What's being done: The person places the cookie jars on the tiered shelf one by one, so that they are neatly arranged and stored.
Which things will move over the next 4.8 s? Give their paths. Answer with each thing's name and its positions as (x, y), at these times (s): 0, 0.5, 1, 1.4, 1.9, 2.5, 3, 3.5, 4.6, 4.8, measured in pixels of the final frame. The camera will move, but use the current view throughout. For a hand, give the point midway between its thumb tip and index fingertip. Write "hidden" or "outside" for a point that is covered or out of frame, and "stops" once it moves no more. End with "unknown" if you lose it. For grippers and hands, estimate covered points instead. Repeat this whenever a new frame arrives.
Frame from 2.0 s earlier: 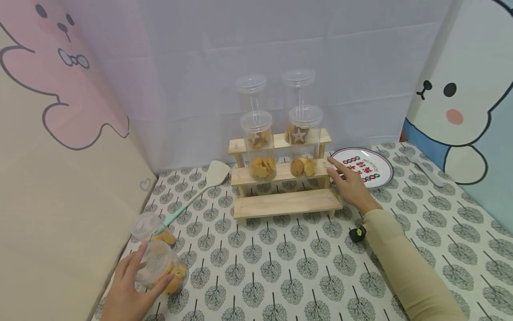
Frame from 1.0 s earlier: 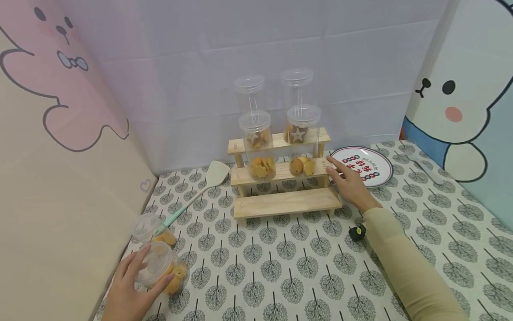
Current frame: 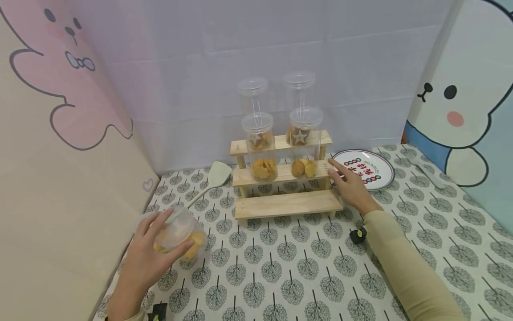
wide clear cookie jar: (181, 235) (208, 212) (257, 197) (292, 193) (311, 190) stops
left hand: (181, 227) (208, 204) (260, 190) (298, 185) (316, 183) (320, 181) (320, 181) (320, 181) (319, 181) (315, 182)

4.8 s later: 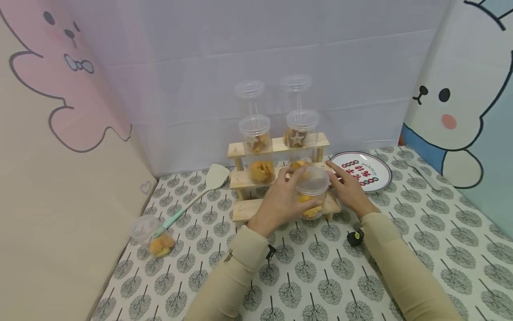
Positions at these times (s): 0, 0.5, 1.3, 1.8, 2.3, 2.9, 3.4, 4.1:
left hand: (312, 184) (280, 190) (175, 222) (156, 231) (154, 229) (151, 227) stops

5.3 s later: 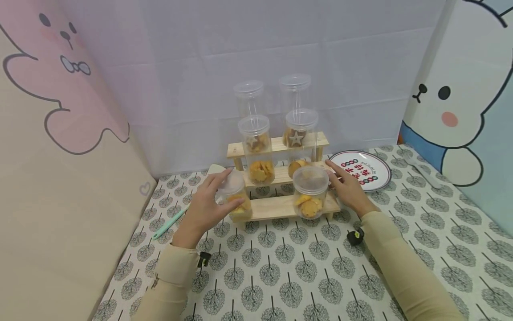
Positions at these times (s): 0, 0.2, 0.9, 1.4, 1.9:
small clear cookie jar: (236, 196) (249, 193) (264, 195) stops
left hand: (236, 186) (251, 186) (268, 189) stops

